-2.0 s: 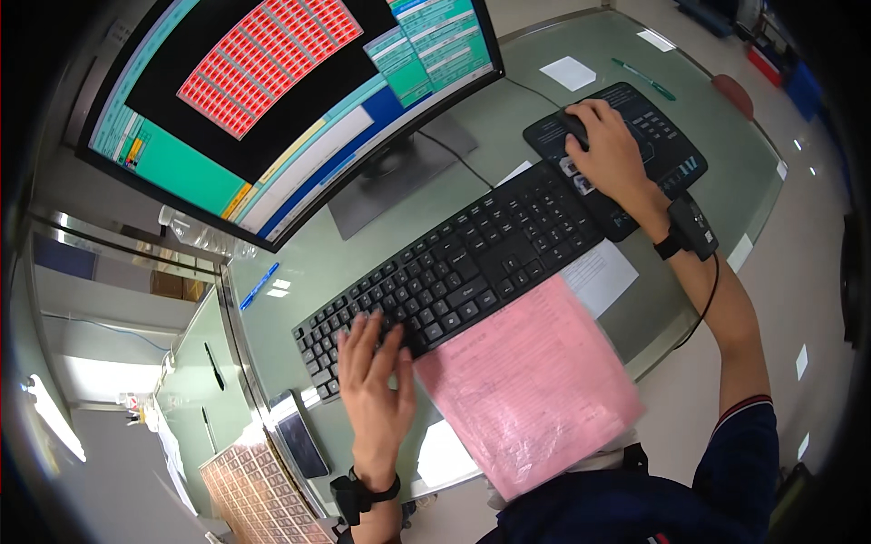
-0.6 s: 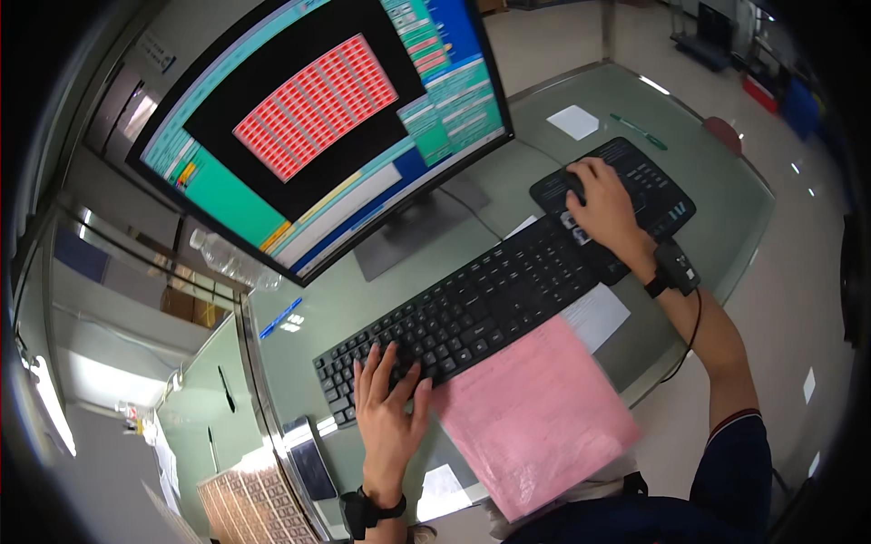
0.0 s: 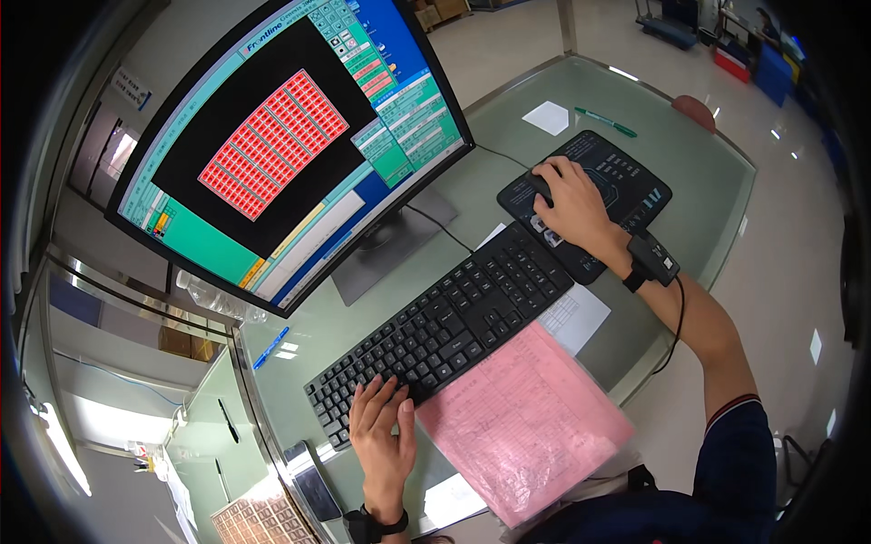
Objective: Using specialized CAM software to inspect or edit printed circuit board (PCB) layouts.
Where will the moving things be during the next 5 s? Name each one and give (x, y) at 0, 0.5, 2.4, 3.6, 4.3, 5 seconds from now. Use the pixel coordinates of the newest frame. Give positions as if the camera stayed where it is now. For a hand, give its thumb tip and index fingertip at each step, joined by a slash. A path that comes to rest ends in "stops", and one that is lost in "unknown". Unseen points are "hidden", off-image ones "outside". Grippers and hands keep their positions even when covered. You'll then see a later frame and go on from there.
left hand: (407, 401)/(403, 388) (412, 402)/(412, 391) (427, 406)/(428, 394) (430, 405)/(432, 396) (432, 409)/(434, 397) (436, 416)/(437, 403)

